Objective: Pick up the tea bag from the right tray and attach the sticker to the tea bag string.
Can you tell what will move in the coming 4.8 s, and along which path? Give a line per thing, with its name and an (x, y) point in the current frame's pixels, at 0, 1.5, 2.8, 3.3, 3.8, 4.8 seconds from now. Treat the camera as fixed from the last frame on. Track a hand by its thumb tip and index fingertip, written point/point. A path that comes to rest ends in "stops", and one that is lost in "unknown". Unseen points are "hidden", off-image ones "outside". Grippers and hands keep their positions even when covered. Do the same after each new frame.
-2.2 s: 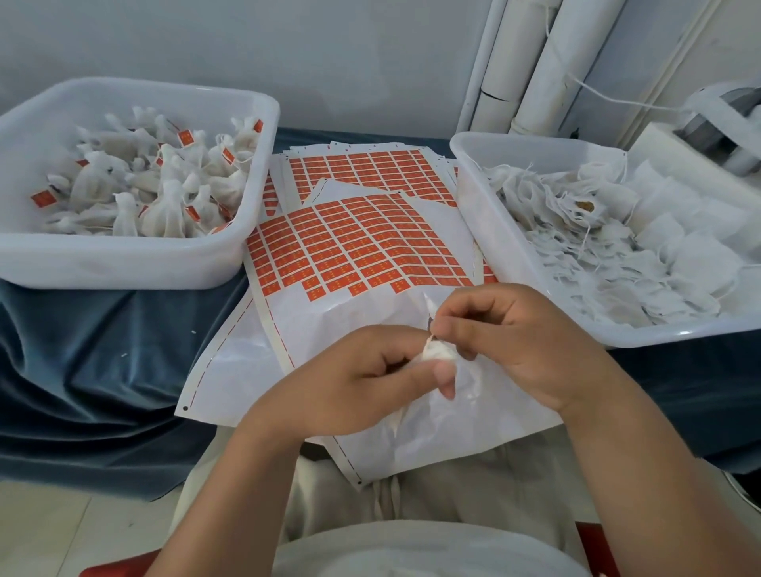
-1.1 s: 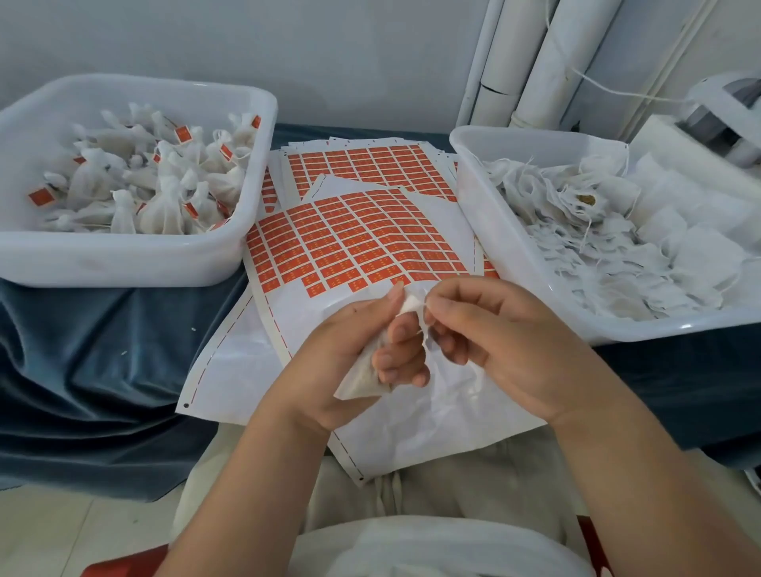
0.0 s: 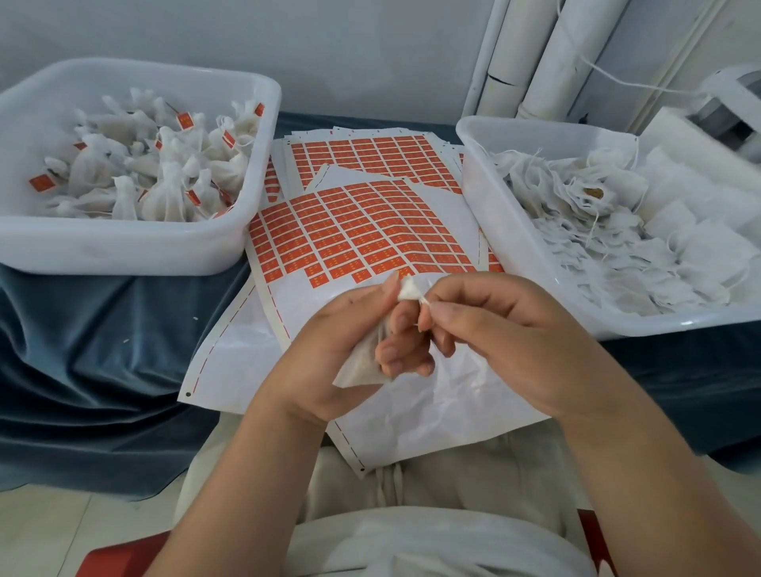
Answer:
white drawstring tea bag: (371, 350) (393, 330) (442, 326) (434, 324) (417, 313) (402, 357)
left hand: (411, 279)/(411, 333) (424, 295)/(448, 313) (458, 328)/(472, 333) (451, 296)/(478, 319) (431, 278)/(443, 327) (430, 293)/(441, 376)
right hand: (432, 307)/(419, 328) (505, 236)/(511, 267) (514, 226)/(490, 240) (443, 282)/(433, 290) (443, 295)/(440, 314) (442, 307)/(434, 308)

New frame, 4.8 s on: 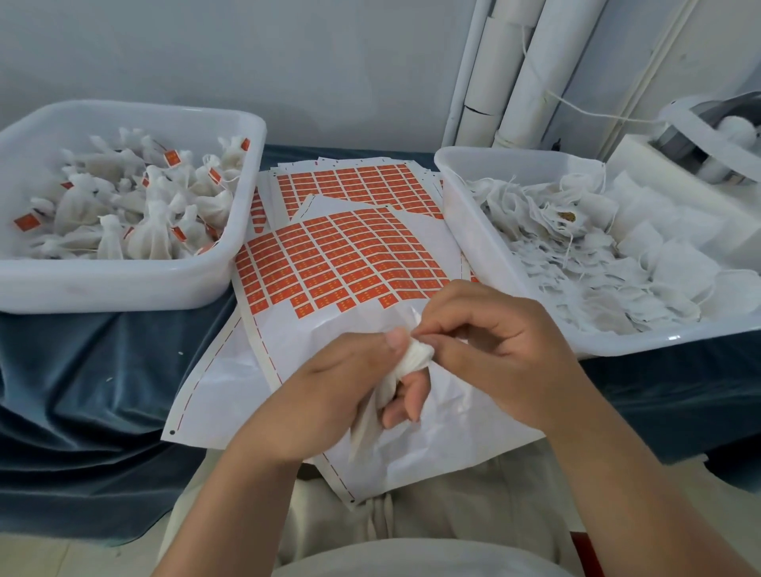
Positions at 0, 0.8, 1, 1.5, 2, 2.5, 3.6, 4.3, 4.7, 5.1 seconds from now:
white drawstring tea bag: (383, 390) (369, 380) (376, 372) (372, 379) (365, 372) (398, 366) (392, 357) (383, 367) (384, 352) (360, 318)
left hand: (408, 325)/(422, 407) (405, 305)/(399, 354) (397, 300)/(401, 345) (401, 302)/(400, 348) (384, 290)/(385, 338) (404, 293)/(426, 330) (393, 295)/(410, 314) (405, 310)/(408, 342) (394, 296)/(403, 314) (384, 296)/(398, 298)
right hand: (420, 338)/(412, 341) (423, 321)/(409, 330) (426, 314)/(412, 325) (422, 321)/(414, 350) (411, 318)/(400, 299) (440, 297)/(433, 308) (457, 276)/(453, 299) (475, 261)/(475, 281) (406, 303)/(382, 308) (420, 284)/(372, 327)

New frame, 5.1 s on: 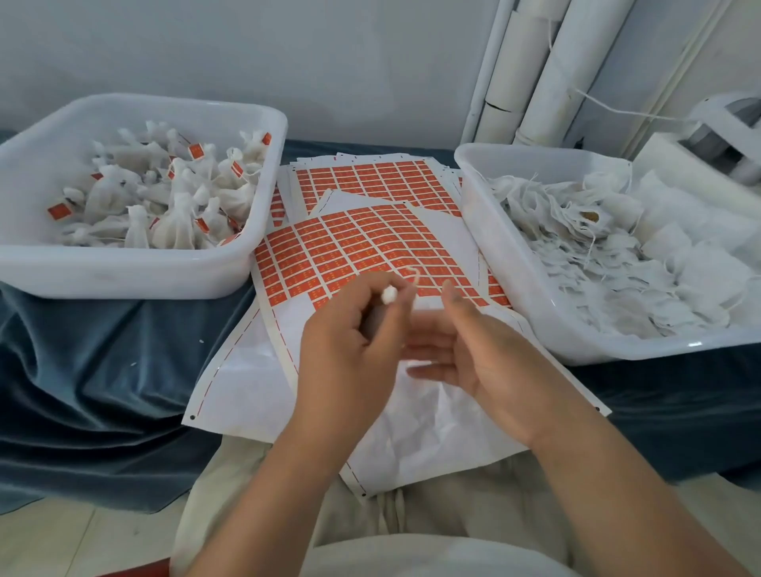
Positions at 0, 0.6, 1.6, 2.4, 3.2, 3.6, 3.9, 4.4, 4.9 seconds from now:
white drawstring tea bag: (379, 312) hidden hidden (446, 367) (407, 362) (414, 399) (412, 385) (415, 384) (406, 389)
small orange sticker: hidden (443, 286) (420, 286) (439, 292) (387, 274) (420, 294) (426, 307) (441, 322) (443, 325)
left hand: (404, 291)/(418, 293) (399, 317)/(368, 288) (392, 323)/(375, 314) (433, 296)/(447, 294) (369, 278)/(386, 272) (403, 298)/(428, 305) (425, 308)/(442, 321) (427, 303)/(441, 325) (432, 304)/(441, 326)
right hand: (441, 279)/(390, 322) (457, 272)/(443, 289) (430, 268)/(446, 296) (462, 277)/(437, 275) (419, 322)/(400, 332) (423, 325)/(406, 328) (447, 301)/(432, 299) (449, 297)/(438, 311) (447, 293)/(434, 307)

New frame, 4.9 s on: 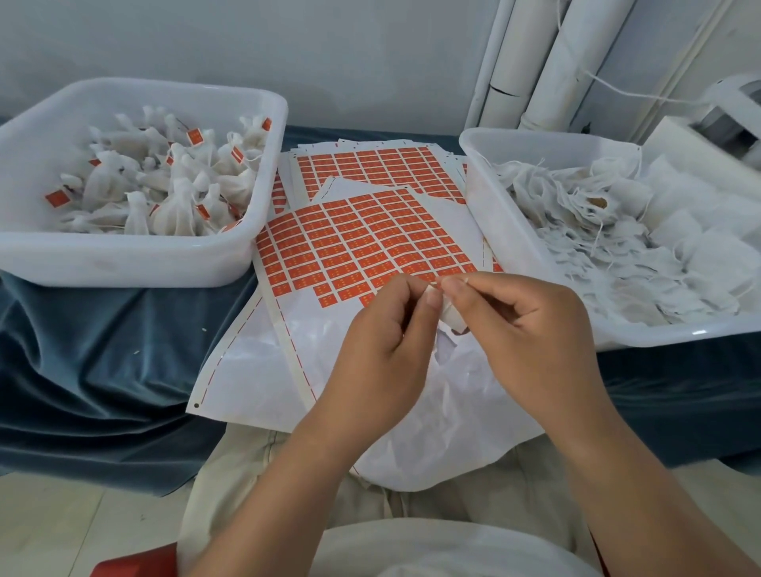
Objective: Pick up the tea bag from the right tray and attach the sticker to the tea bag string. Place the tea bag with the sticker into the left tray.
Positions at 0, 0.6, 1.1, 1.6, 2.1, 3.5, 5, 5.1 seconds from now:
white drawstring tea bag: (411, 376) (400, 382) (377, 381) (372, 392) (373, 397) (382, 379) hidden (215, 209)
small orange sticker: (449, 312) (440, 309) (437, 316) (433, 327) (434, 332) hidden hidden hidden
left hand: (439, 290)/(447, 312) (419, 270)/(452, 309) (421, 299)/(441, 312) (437, 313)/(444, 331) (440, 303)/(441, 337) (419, 290)/(434, 300) (293, 127)/(314, 182) (370, 206)/(380, 250)
right hand: (453, 279)/(440, 293) (452, 281)/(433, 288) (446, 290)/(443, 300) (444, 290)/(427, 302) (442, 291)/(427, 310) (435, 306)/(429, 338) (496, 270)/(483, 300) (550, 232)/(535, 235)

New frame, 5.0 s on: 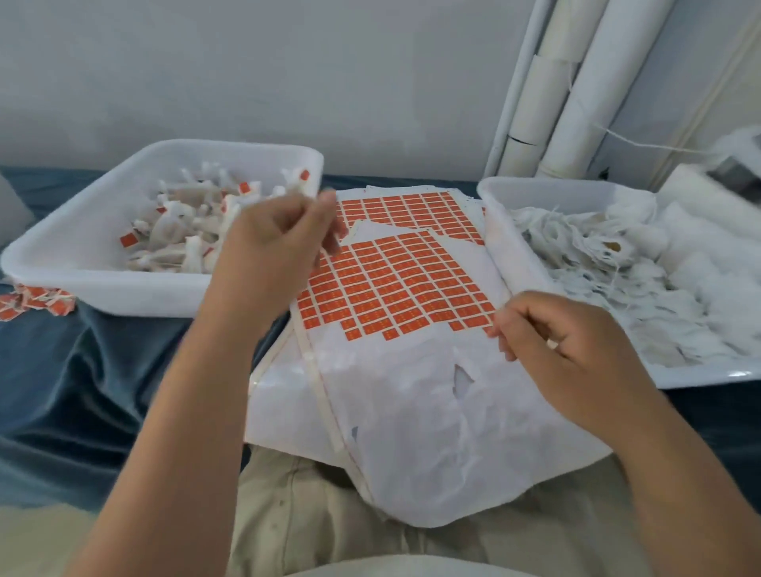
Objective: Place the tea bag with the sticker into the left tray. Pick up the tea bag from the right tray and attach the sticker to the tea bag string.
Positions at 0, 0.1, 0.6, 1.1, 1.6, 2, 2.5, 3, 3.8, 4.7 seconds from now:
white drawstring tea bag: (610, 250) (603, 252) (564, 262) (522, 272) (433, 358) (419, 347) (424, 350) (451, 328) (415, 345) (411, 361)
left hand: (331, 190)/(346, 233) (394, 255)/(401, 292) (465, 337)/(472, 372) (460, 316)/(438, 269) (439, 318)/(443, 346) (435, 319)/(423, 329) (412, 298)/(441, 309) (463, 326)/(484, 326) (394, 307)/(416, 318) (430, 321)/(441, 347)
right hand: (505, 312)/(495, 339) (556, 278)/(542, 280) (643, 250)/(636, 265) (553, 229)/(546, 244) (449, 328)/(442, 323) (436, 336)/(434, 334) (457, 326)/(451, 349) (451, 324)/(432, 330) (456, 326)/(449, 353) (471, 333)/(499, 366)

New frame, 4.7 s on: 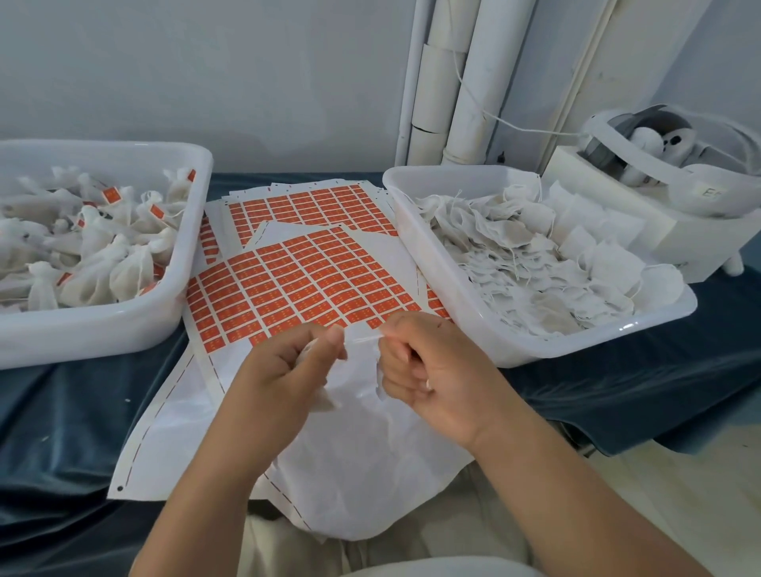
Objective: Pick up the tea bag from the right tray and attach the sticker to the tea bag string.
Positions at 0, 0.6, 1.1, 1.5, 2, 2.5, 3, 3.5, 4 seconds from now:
white drawstring tea bag: (319, 375) (354, 401) (363, 395) (368, 378) (345, 365) (345, 340) (339, 367) (333, 397) (326, 403)
left hand: (333, 328)/(352, 353) (361, 351)/(379, 385) (377, 361)/(389, 392) (376, 355)/(398, 378) (340, 322)/(378, 329) (348, 349)/(345, 381) (384, 390)/(362, 429) (326, 338)/(352, 386) (330, 331)/(357, 375)
right hand: (381, 334)/(411, 363) (395, 297)/(405, 326) (407, 287)/(415, 315) (413, 290)/(393, 314) (348, 349)/(340, 367) (354, 366)/(369, 376) (364, 376)/(370, 378) (368, 351)/(358, 350) (366, 348)/(363, 352)

